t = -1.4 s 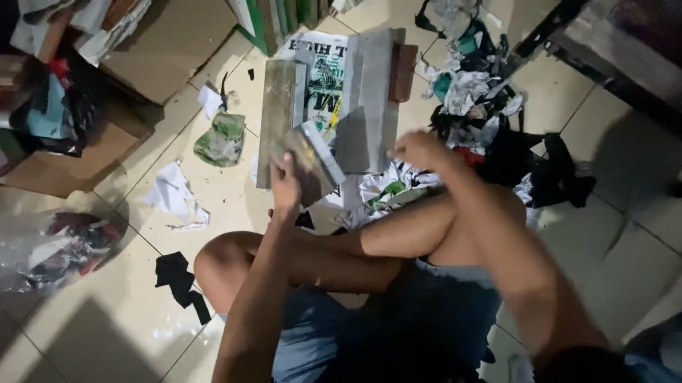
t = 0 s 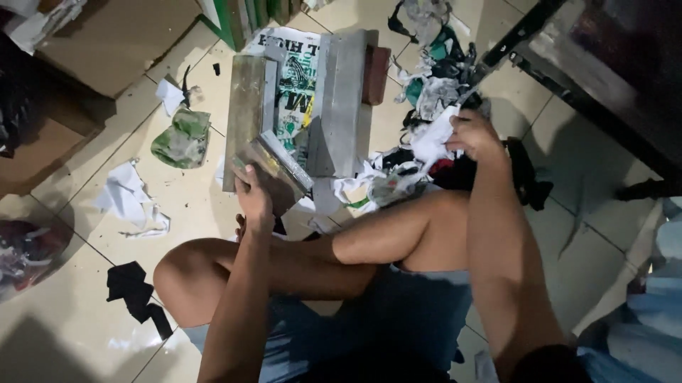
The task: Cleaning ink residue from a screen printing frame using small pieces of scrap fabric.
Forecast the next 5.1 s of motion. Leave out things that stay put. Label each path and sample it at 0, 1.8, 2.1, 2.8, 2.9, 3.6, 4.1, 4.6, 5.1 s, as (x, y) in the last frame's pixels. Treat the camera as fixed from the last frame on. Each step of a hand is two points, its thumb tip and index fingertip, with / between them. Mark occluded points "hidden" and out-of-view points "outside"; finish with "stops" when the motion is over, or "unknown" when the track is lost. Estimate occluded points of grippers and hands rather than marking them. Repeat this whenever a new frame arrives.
small wooden squeegee: (274, 173) (289, 191) (285, 189) (387, 154) (381, 154) (374, 157) (371, 165) (360, 156) (364, 156)
small black fabric scrap: hidden hidden (456, 155) (499, 164) (503, 156) (482, 124) (470, 114) (483, 148) (483, 148)
white fabric scrap: (432, 141) hidden (393, 172) stops
left hand: (247, 163)/(236, 173) (272, 175)/(272, 186) (272, 169)/(270, 177) (383, 128)/(364, 132) (374, 128)/(350, 137) (363, 134)/(351, 135) (357, 144)/(348, 148) (346, 138)/(344, 145) (346, 139)/(348, 143)
right hand: (452, 116)/(457, 117) (349, 167)/(345, 163) (439, 155)/(442, 146) (515, 139)/(522, 135) (526, 132)/(521, 135) (493, 126)/(490, 125) (475, 139)/(476, 126) (455, 160)/(462, 154) (521, 121)/(508, 120)

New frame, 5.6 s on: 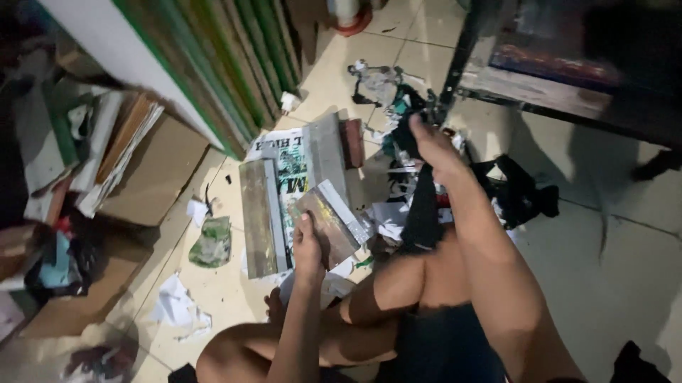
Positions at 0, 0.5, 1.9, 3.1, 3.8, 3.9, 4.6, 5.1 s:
small wooden squeegee: (330, 222) (335, 226) (347, 210) (262, 217) (298, 253) (299, 253) (287, 254) (293, 255)
long black fabric scrap: (422, 207) (399, 194) (378, 200) (368, 202) (360, 229) (359, 220) (375, 205) (353, 225)
left hand: (305, 216)/(311, 215) (313, 221)/(317, 216) (322, 182)/(339, 190) (226, 219)/(236, 216) (274, 241)/(276, 244) (279, 241)/(281, 244) (263, 252)/(273, 256) (275, 245)/(275, 246)
right hand: (410, 114)/(419, 122) (389, 153)/(396, 154) (376, 182)/(374, 177) (366, 176)/(372, 176) (347, 224)/(356, 223) (355, 212)/(352, 211) (359, 188)/(373, 179) (350, 224)/(354, 209)

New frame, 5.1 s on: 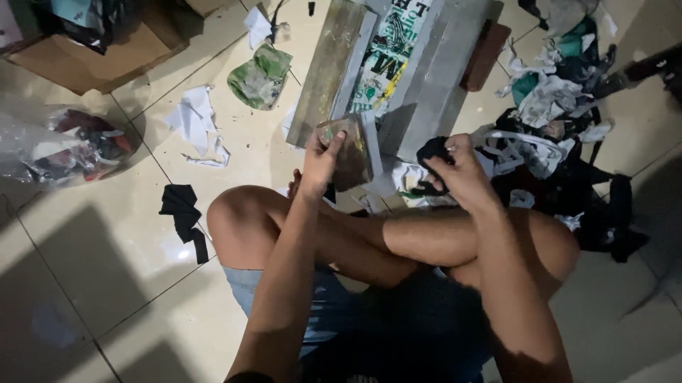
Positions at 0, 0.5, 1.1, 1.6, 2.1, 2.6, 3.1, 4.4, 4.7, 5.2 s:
small wooden squeegee: (351, 151) (358, 157) (355, 157) (362, 159) (353, 168) (352, 169) (337, 168) (345, 141) (356, 147) (370, 156)
long black fabric scrap: (434, 160) (385, 170) (448, 160) (405, 172) (369, 183) (377, 160) (356, 158) (373, 148) (413, 157) (412, 143)
left hand: (340, 129)/(336, 129) (346, 128)/(328, 129) (343, 133)/(337, 147) (347, 140)/(347, 143) (364, 171)/(345, 169) (354, 170)/(351, 182) (346, 174)/(340, 185) (346, 158)/(354, 151) (354, 164)/(355, 154) (362, 170)/(365, 162)
right hand: (432, 157)/(445, 144) (376, 178)/(386, 161) (449, 147)/(457, 143) (399, 175)/(411, 162) (366, 181)/(373, 177) (378, 158)/(386, 152) (355, 165)/(357, 151) (369, 152)/(369, 143) (421, 147)/(417, 142) (413, 139)/(417, 126)

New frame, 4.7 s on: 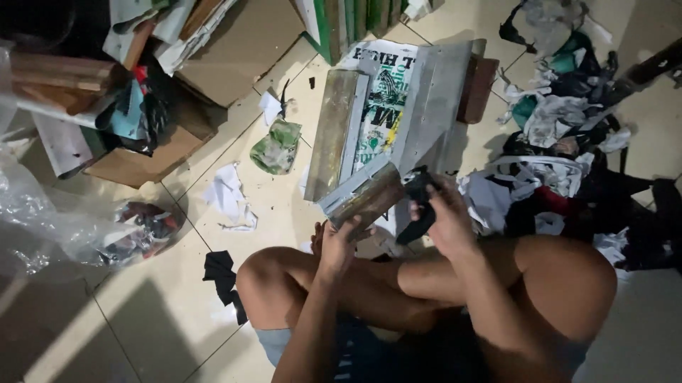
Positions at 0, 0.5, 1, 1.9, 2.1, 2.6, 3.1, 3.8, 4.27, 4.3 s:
small wooden squeegee: (362, 196) (379, 202) (381, 201) (382, 212) (379, 213) (369, 216) (363, 216) (360, 218) (341, 214) (340, 215)
long black fabric scrap: (419, 197) (416, 183) (415, 182) (394, 190) (400, 185) (392, 191) (387, 195) (382, 199) (336, 201) (335, 201)
left hand: (363, 212)/(363, 202) (373, 216)/(376, 208) (375, 216)/(377, 203) (391, 215)/(390, 228) (389, 219)/(392, 226) (377, 220)/(379, 225) (376, 222)/(382, 227) (374, 229)/(379, 231) (356, 220)/(355, 219) (354, 222)/(354, 221)
right hand: (425, 186)/(419, 182) (416, 179)/(418, 166) (409, 181)/(419, 172) (382, 191)/(379, 176) (399, 186)/(400, 178) (383, 197)/(387, 185) (384, 192)/(391, 184) (378, 201)/(382, 188) (339, 204)/(335, 190) (339, 204)/(334, 190)

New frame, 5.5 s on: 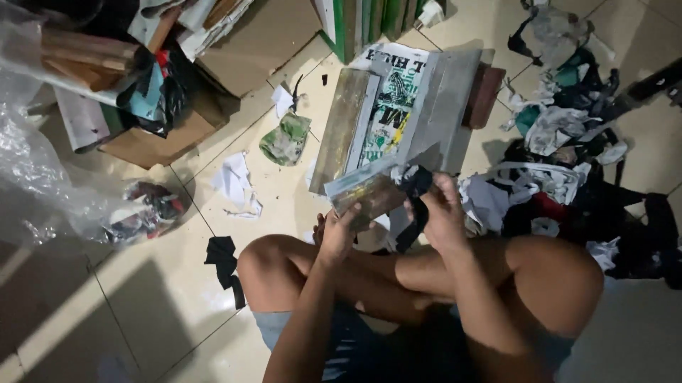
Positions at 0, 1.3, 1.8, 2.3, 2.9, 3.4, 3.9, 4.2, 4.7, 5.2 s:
small wooden squeegee: (365, 193) (369, 199) (369, 192) (351, 189) (358, 190) (369, 192) stops
long black fabric scrap: (416, 191) (387, 168) (412, 141) (434, 147) (411, 176) (414, 161) (423, 175) (425, 171) (420, 168) (400, 179)
left hand: (360, 200)/(359, 191) (378, 207)/(379, 204) (368, 204)/(370, 196) (348, 201)/(348, 192) (352, 200)/(352, 191) (363, 203)/(365, 195) (362, 202)/(364, 193) (363, 203)/(365, 192) (364, 202)/(368, 192) (365, 199)/(369, 189)
right hand: (417, 186)/(421, 182) (389, 187)/(389, 169) (434, 128)/(424, 118) (462, 116)/(449, 115) (421, 168)/(415, 137) (420, 134)/(411, 129) (438, 152)/(448, 163) (448, 126)/(437, 136) (428, 163)/(423, 142) (393, 179)/(396, 163)

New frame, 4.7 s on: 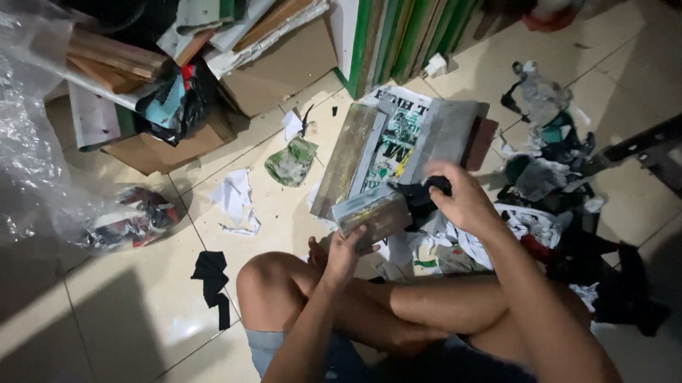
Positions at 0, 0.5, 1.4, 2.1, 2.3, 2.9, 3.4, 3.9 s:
small wooden squeegee: (372, 216) (369, 214) (371, 214) (364, 217) (365, 218) (370, 219) (360, 233) (354, 239)
long black fabric scrap: (424, 197) (404, 205) (389, 176) (381, 189) (383, 190) (399, 199) (406, 209) (410, 210)
left hand: (365, 225)/(368, 217) (367, 222)/(371, 213) (366, 221)/(369, 212) (368, 222)/(370, 214) (369, 224)/(371, 216) (372, 228)/(372, 221) (359, 252)/(352, 237) (355, 255)/(348, 242)
right hand: (432, 193)/(428, 173) (398, 205)/(402, 190) (397, 177)/(387, 167) (376, 192)/(378, 186) (376, 194)/(382, 188) (381, 200)/(382, 195) (375, 225)/(375, 215) (372, 230)/(370, 226)

